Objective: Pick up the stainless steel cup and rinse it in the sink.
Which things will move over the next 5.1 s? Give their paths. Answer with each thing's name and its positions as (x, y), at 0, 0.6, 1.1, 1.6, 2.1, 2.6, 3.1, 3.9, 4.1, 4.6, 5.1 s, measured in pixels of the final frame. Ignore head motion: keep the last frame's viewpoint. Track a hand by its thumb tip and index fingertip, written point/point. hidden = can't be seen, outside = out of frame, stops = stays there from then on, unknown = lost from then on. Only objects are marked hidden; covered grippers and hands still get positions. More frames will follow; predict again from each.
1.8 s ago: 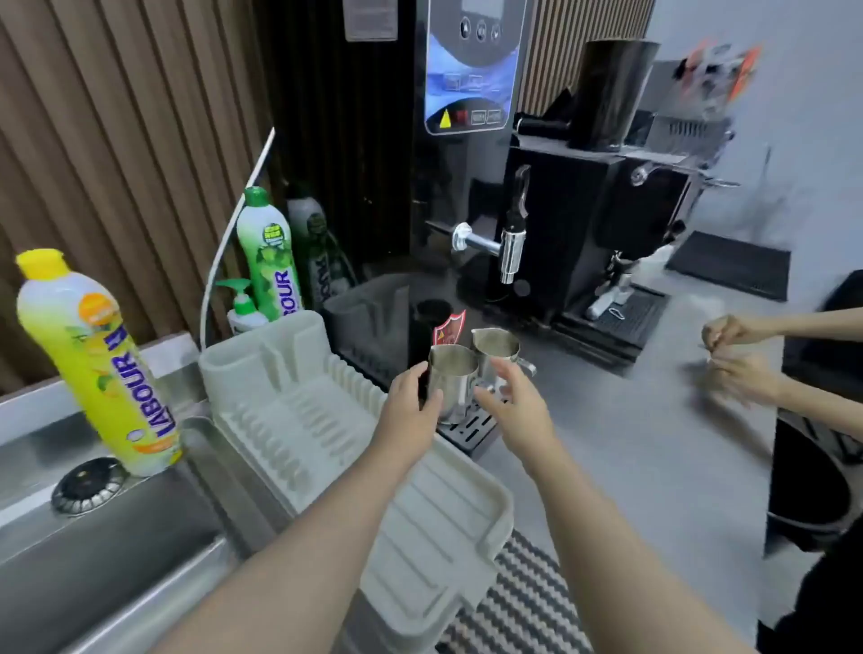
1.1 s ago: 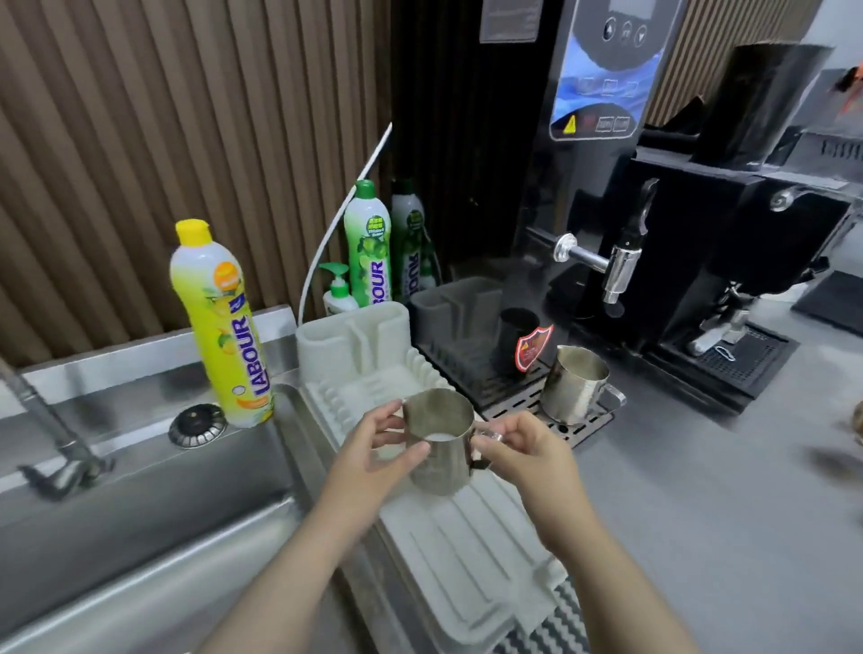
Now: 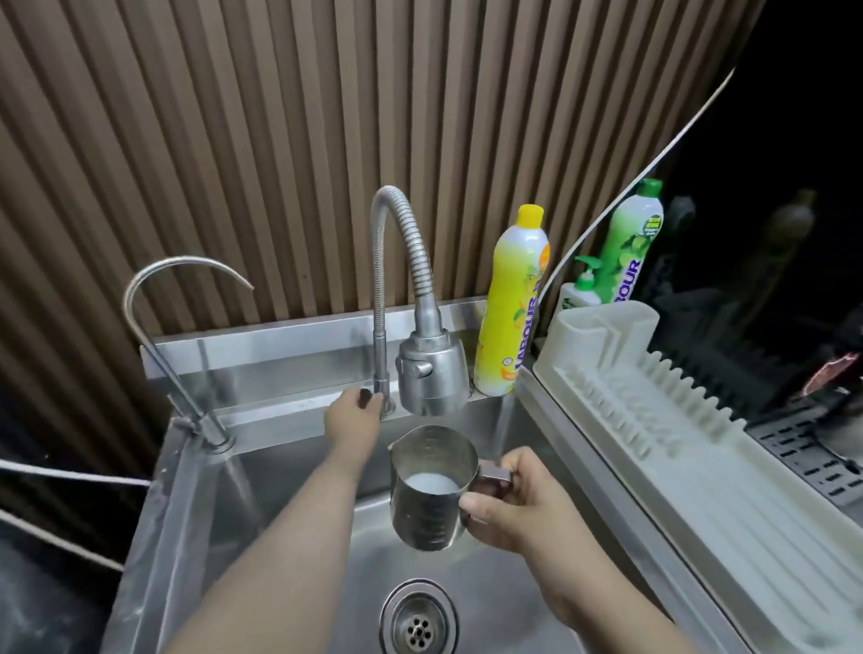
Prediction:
stainless steel cup: (431, 488) (429, 489) (440, 493) (444, 475) (447, 464) (448, 463) (448, 469) (445, 468) stops
metal faucet lever: (365, 398) (357, 418) stops
left hand: (376, 400)/(377, 409) (363, 425)/(369, 433) (430, 506)/(406, 464) (434, 500)/(403, 446) (449, 490)/(407, 429) (442, 490)/(406, 435) (447, 502)/(405, 441) (446, 497)/(409, 440) stops
right hand: (461, 508)/(500, 492) (458, 505)/(501, 491) (468, 494)/(506, 471) (470, 476)/(497, 449) (470, 461)/(500, 437) (480, 471)/(505, 437) (478, 477)/(500, 444) (468, 472)/(498, 442) (467, 471)/(496, 439) (473, 474)/(501, 441) (467, 468)/(499, 440)

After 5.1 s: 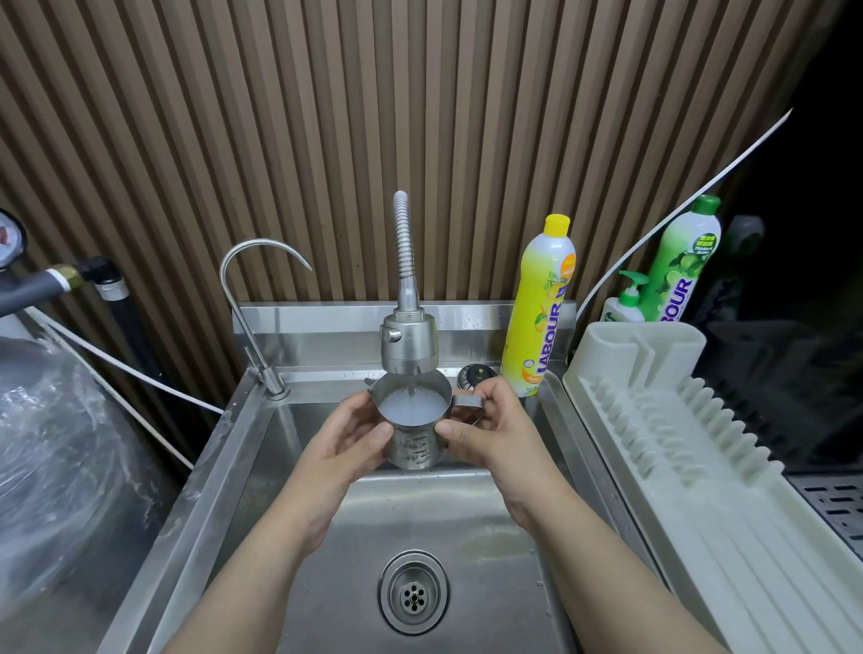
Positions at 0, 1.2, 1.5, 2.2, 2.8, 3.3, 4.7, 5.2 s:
stainless steel cup: (413, 419) (412, 419) (413, 420) (412, 421) (411, 433) (420, 616) (401, 455) (394, 431)
left hand: (398, 435)/(394, 393) (395, 437)/(392, 392) (395, 439)/(394, 395) (396, 439)/(394, 395) (394, 449)/(391, 409) (401, 601)/(400, 601) (381, 416)/(387, 422) (384, 435)/(382, 390)
right hand: (436, 429)/(466, 411) (437, 435)/(465, 414) (437, 436)/(467, 416) (437, 438)/(465, 415) (435, 448)/(467, 429) (435, 602)/(463, 592) (425, 422)/(459, 426) (421, 448)/(452, 446)

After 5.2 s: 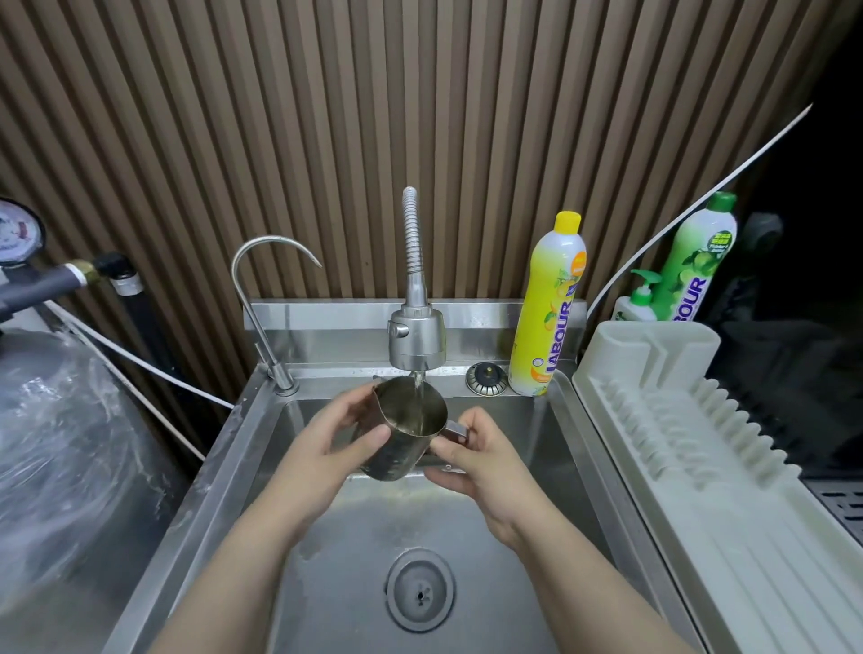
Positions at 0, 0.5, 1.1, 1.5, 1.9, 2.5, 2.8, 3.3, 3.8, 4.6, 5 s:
stainless steel cup: (401, 427) (452, 467) (396, 469) (436, 429) (389, 462) (413, 423) (411, 471) (428, 414) (427, 477) (413, 468) (432, 418)
left hand: (390, 431)/(389, 386) (420, 461)/(421, 447) (393, 431)/(373, 424) (422, 456)/(409, 416) (390, 429)/(372, 414) (415, 436)/(399, 386) (407, 440)/(382, 427) (421, 444)/(406, 387) (412, 467)/(393, 442) (398, 457)/(383, 424) (424, 452)/(405, 391)
right hand: (428, 445)/(458, 443) (455, 447)/(498, 434) (424, 447)/(456, 443) (458, 446)/(490, 433) (422, 445)/(453, 442) (434, 446)/(470, 438) (432, 444)/(468, 434) (450, 442)/(476, 429) (437, 451)/(474, 434) (428, 444)/(468, 433) (452, 440)/(483, 429)

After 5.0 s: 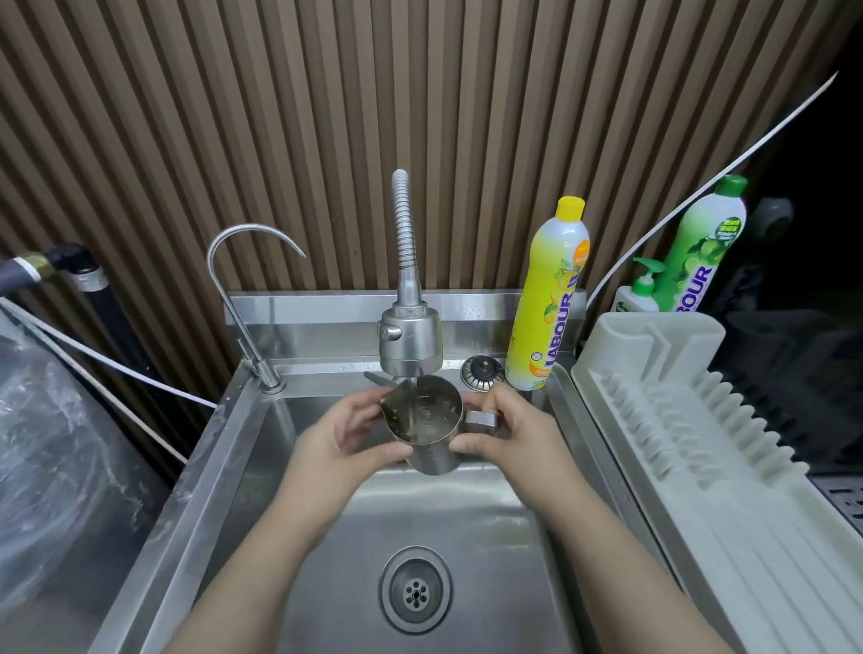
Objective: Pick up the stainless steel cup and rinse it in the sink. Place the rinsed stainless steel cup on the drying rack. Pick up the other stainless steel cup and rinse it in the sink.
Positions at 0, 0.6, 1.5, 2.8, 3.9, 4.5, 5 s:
stainless steel cup: (427, 425) (407, 523) (474, 549) (699, 393) (689, 393) stops
stainless steel cup: hidden hidden outside outside outside (508, 527) (410, 441)
left hand: (419, 462)/(398, 395) (396, 519)/(394, 493) (465, 607)/(446, 518) (689, 364)/(682, 375) outside (490, 541)/(469, 499) (390, 450)/(384, 410)
right hand: (449, 447)/(483, 437) (430, 515)/(462, 506) (493, 524)/(496, 520) (743, 371)/(723, 378) outside (543, 559)/(574, 539) (422, 465)/(468, 448)

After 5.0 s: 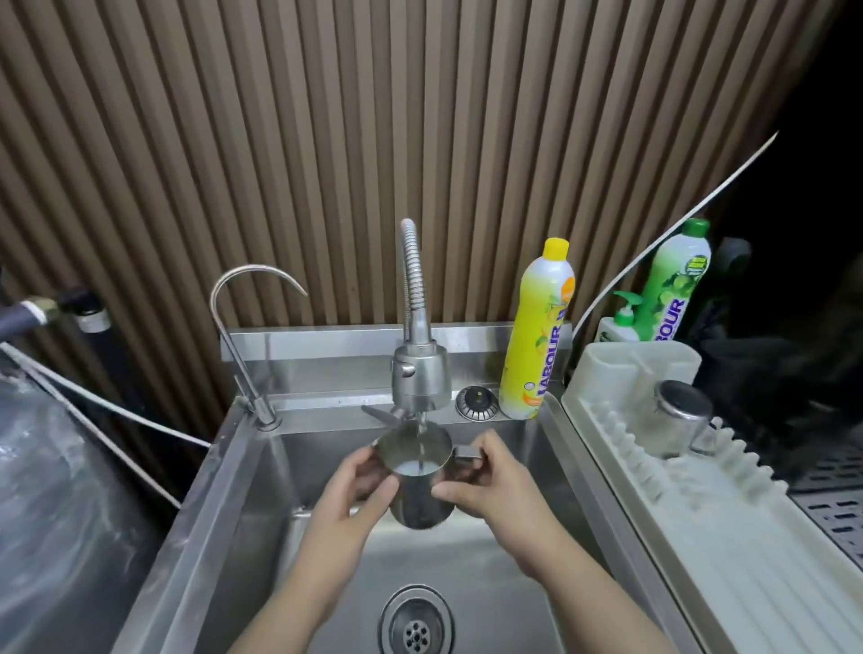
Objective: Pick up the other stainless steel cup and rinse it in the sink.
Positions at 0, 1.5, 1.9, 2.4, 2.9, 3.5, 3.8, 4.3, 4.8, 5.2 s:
stainless steel cup: (418, 473) (419, 453) (422, 461) (424, 470) (423, 450) (426, 469) stops
left hand: (402, 483)/(392, 444) (398, 465)/(387, 415) (406, 478)/(399, 433) (411, 478)/(401, 438) (408, 463)/(398, 417) (407, 480)/(401, 436) (404, 483)/(399, 438) (412, 479)/(399, 439) (404, 482)/(399, 439) (405, 482)/(397, 439)
right hand: (433, 497)/(476, 478) (435, 476)/(466, 450) (439, 487)/(474, 467) (439, 491)/(481, 473) (442, 473)/(472, 453) (442, 493)/(481, 474) stops

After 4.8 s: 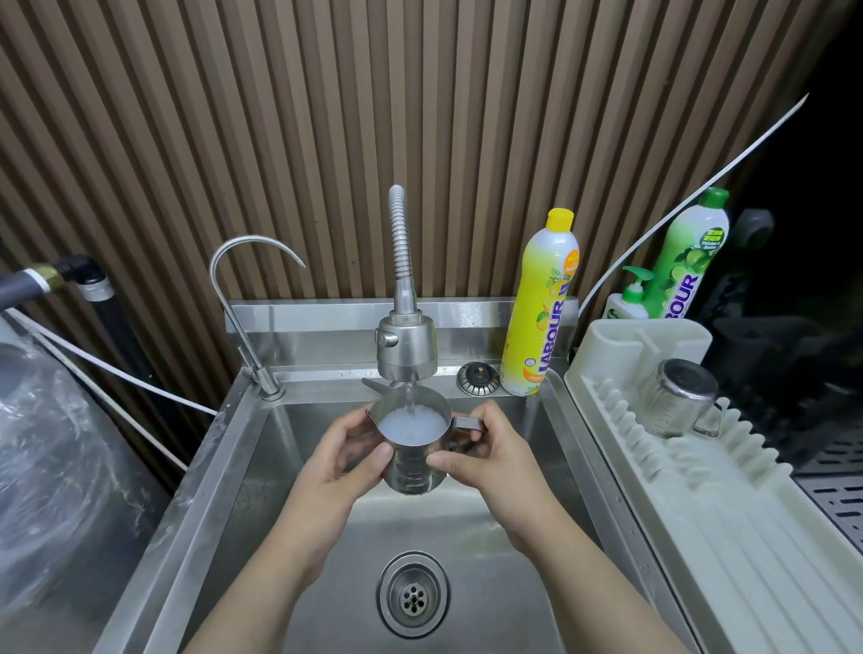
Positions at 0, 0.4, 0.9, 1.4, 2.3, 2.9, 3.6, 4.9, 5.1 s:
stainless steel cup: (413, 440) (413, 439) (413, 421) (412, 442) (410, 425) (414, 613) (421, 588) (410, 421) (409, 417)
left hand: (389, 452)/(387, 410) (390, 452)/(386, 410) (396, 432)/(383, 389) (387, 450)/(386, 412) (389, 430)/(379, 392) (400, 589)/(395, 591) (403, 546)/(405, 568) (391, 446)/(381, 394) (392, 442)/(379, 389)
right hand: (428, 462)/(469, 445) (427, 461)/(471, 445) (429, 442)/(460, 421) (426, 463)/(469, 448) (423, 447)/(456, 428) (429, 599)/(457, 589) (429, 545)/(449, 566) (427, 440)/(440, 414) (427, 436)/(442, 407)

